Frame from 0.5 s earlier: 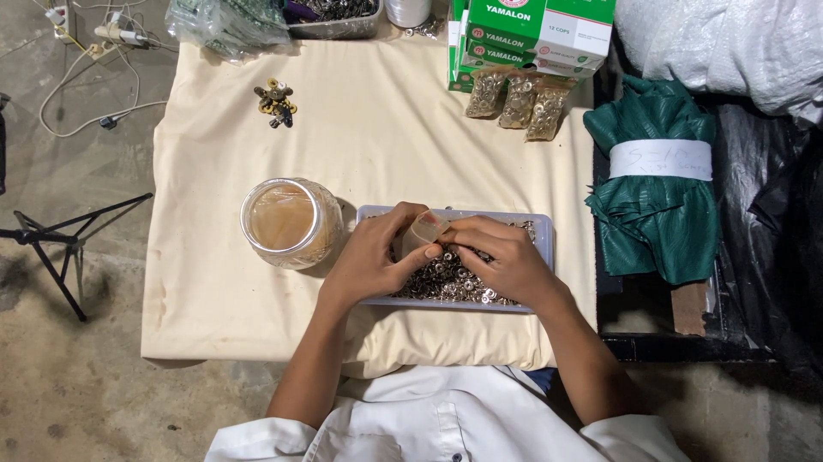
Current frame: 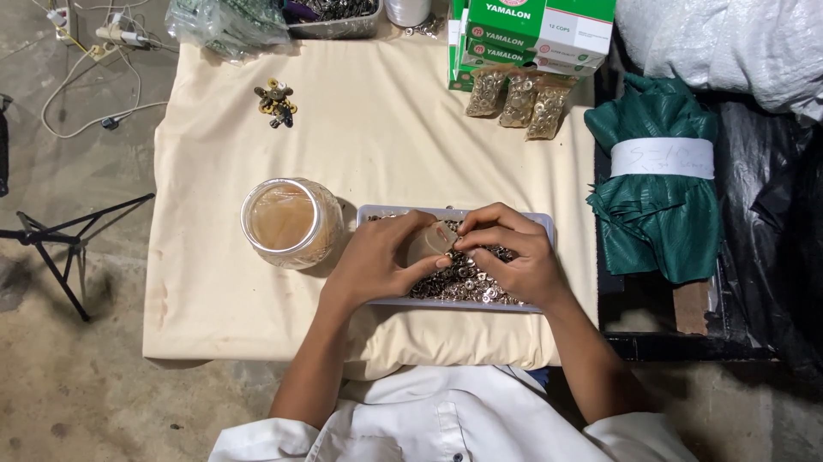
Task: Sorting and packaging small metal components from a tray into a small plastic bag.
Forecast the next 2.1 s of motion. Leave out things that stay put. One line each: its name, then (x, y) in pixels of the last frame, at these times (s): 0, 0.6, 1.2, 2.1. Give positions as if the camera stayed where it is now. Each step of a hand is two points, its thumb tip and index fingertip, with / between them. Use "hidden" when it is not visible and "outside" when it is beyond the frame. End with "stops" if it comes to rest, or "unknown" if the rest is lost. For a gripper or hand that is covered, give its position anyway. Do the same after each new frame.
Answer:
small translucent plastic bag: (435, 240) (433, 242) (449, 230) (447, 228)
right hand: (467, 248)/(460, 244) (454, 256)/(442, 245) (484, 234)/(470, 229) (481, 237)/(472, 229)

